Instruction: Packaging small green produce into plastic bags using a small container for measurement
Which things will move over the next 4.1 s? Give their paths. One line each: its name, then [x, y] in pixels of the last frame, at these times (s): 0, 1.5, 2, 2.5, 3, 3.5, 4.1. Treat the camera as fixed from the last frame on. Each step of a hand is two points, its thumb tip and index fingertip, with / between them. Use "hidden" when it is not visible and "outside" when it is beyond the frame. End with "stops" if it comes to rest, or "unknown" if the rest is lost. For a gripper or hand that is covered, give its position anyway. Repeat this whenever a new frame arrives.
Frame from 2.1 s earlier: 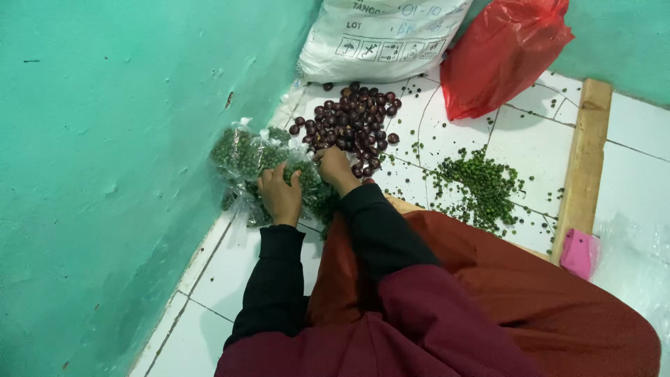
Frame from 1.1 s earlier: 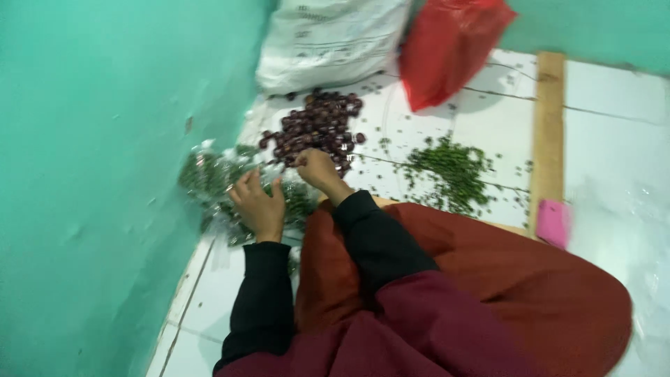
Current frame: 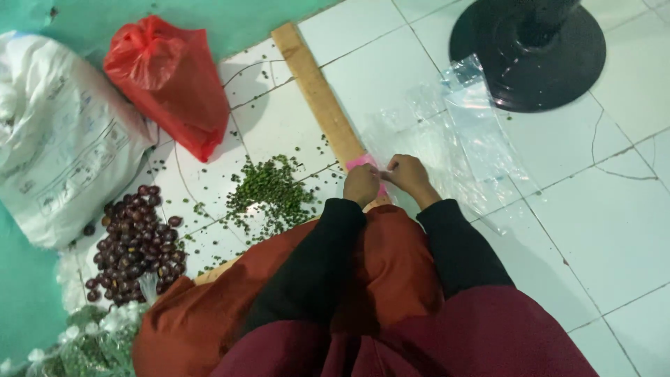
small clear plastic bag: [389, 174] [243, 173] [225, 207] [224, 177] [218, 188] [215, 196] [173, 197]
left hand: [382, 175]/[381, 172] [205, 174]/[210, 170] [177, 208]/[179, 206] [226, 194]/[230, 200] [206, 197]/[211, 211] [200, 206]/[203, 195] [164, 207]/[158, 193]
right hand: [380, 176]/[388, 171] [268, 152]/[264, 148] [258, 188]/[255, 181] [222, 213]/[228, 200] [236, 188]/[240, 186] [234, 191]/[231, 185] [300, 198]/[297, 191]

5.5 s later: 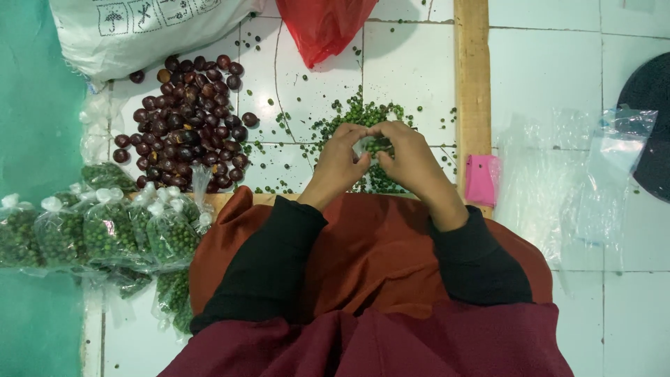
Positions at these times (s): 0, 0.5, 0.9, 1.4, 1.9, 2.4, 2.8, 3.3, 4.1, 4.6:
small clear plastic bag: [366, 146] [358, 129] [355, 127] [357, 129] [363, 140] [358, 128] [356, 125] [356, 125] [365, 133] [366, 141]
loose small green berries: [377, 143] [378, 148] [378, 148] [395, 132] [377, 133] [383, 136] [378, 151] [373, 152] [400, 128] [375, 138]
left hand: [367, 155]/[368, 136] [348, 138]/[352, 115] [343, 135]/[345, 109] [345, 137]/[348, 112] [364, 148]/[364, 123] [351, 138]/[350, 112] [346, 134]/[346, 107] [347, 135]/[346, 108] [359, 145]/[358, 117] [367, 152]/[368, 125]
right hand: [378, 151]/[371, 130] [395, 155]/[391, 150] [388, 152]/[385, 144] [397, 131]/[392, 123] [376, 138]/[371, 122] [383, 177]/[377, 181] [386, 160]/[378, 145] [376, 163]/[371, 154] [402, 123]/[406, 116] [384, 139]/[374, 138]

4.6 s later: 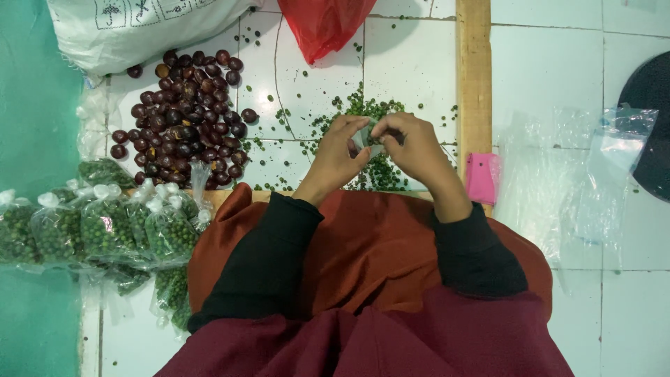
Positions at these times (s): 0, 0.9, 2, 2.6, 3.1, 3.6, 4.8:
loose small green berries: [377, 134] [378, 150] [374, 151] [375, 152] [374, 151] [386, 139] [380, 149]
left hand: [368, 149]/[368, 122] [359, 140]/[357, 111] stops
right hand: [384, 136]/[375, 135] [383, 158]/[382, 150] [369, 146]/[373, 143] [365, 137]/[372, 140] [372, 144]/[377, 148] [379, 146]/[378, 140] [394, 169]/[393, 172]

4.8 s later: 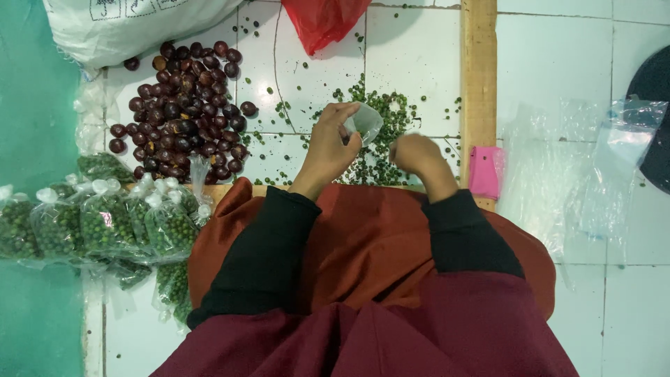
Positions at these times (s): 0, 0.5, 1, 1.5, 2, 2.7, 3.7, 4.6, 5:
small clear plastic bag: [365, 123] [365, 122] [365, 122] [362, 116] [359, 114] [356, 113] [356, 113] [350, 110] [345, 112]
left hand: [356, 135]/[357, 106] [356, 134]/[357, 105] [356, 135]/[356, 107] [352, 128]/[351, 98] [347, 124]/[347, 92] [345, 123]/[345, 92] [342, 123]/[342, 91] [340, 119]/[341, 90] [333, 118]/[338, 89]
right hand: [396, 163]/[395, 166] [387, 180]/[383, 179] [390, 171]/[386, 168] [372, 165]/[360, 164] [329, 169]/[335, 179] [318, 191]/[323, 188] [351, 173]/[348, 171] [395, 153]/[391, 144] [364, 149]/[371, 138]

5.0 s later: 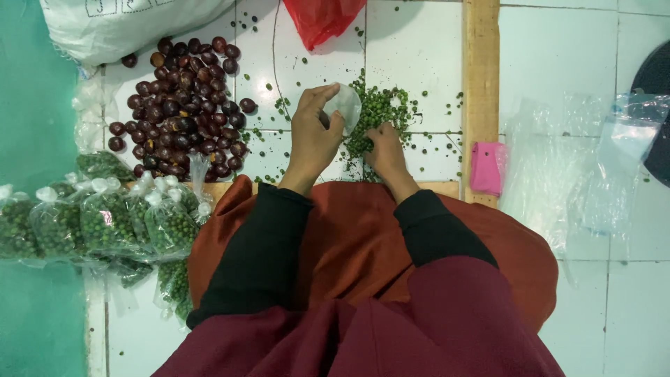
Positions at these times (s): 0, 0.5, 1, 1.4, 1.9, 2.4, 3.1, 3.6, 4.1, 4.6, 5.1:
small clear plastic bag: [343, 108] [326, 131] [358, 129] [362, 132] [355, 125] [347, 118] [354, 127] [358, 128] [357, 134] [361, 128] [359, 125]
loose small green berries: [377, 126] [374, 122] [385, 121] [382, 110] [373, 127] [373, 127] [371, 135] [386, 125] [367, 125] [382, 134] [382, 134]
left hand: [332, 114]/[337, 85] [309, 132]/[335, 109] [351, 136]/[358, 111] [358, 140]/[362, 112] [346, 127]/[354, 102] [335, 123]/[348, 98] [341, 125]/[354, 103] [346, 131]/[355, 105] [353, 138]/[358, 110] [349, 137]/[357, 107] [346, 132]/[354, 105]
right hand: [364, 146]/[371, 134] [367, 147]/[365, 137] [378, 127]/[377, 117] [383, 120]/[377, 105] [402, 117]/[385, 112] [374, 154]/[365, 149] [359, 153]/[362, 154] [374, 131]/[377, 123] [373, 135]/[362, 123] [404, 114]/[388, 110] [411, 132]/[406, 120]

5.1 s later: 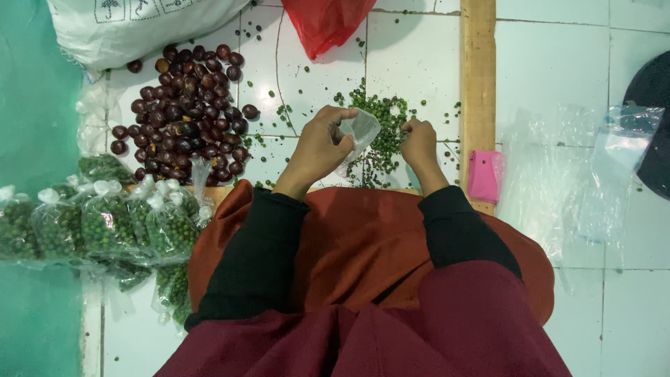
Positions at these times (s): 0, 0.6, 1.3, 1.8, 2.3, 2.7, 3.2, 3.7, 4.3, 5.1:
small clear plastic bag: [360, 131] [356, 133] [346, 121] [357, 140] [362, 132] stops
loose small green berries: [384, 136] [381, 137] [398, 124] [370, 123] [378, 143] [378, 143] [375, 141] [376, 140] [377, 139] [391, 110]
left hand: [347, 138]/[355, 112] [345, 125]/[353, 118] [338, 130]/[344, 105] [354, 141]/[364, 114] [348, 139]/[356, 112] stops
right hand: [410, 140]/[405, 127] [377, 151]/[381, 136] [391, 129]/[393, 120] [371, 133]/[363, 125] [394, 122]/[382, 118] [387, 156]/[377, 154] [370, 156]/[378, 135] [369, 152]/[369, 142] [373, 150]/[367, 142] [390, 124]/[391, 103]

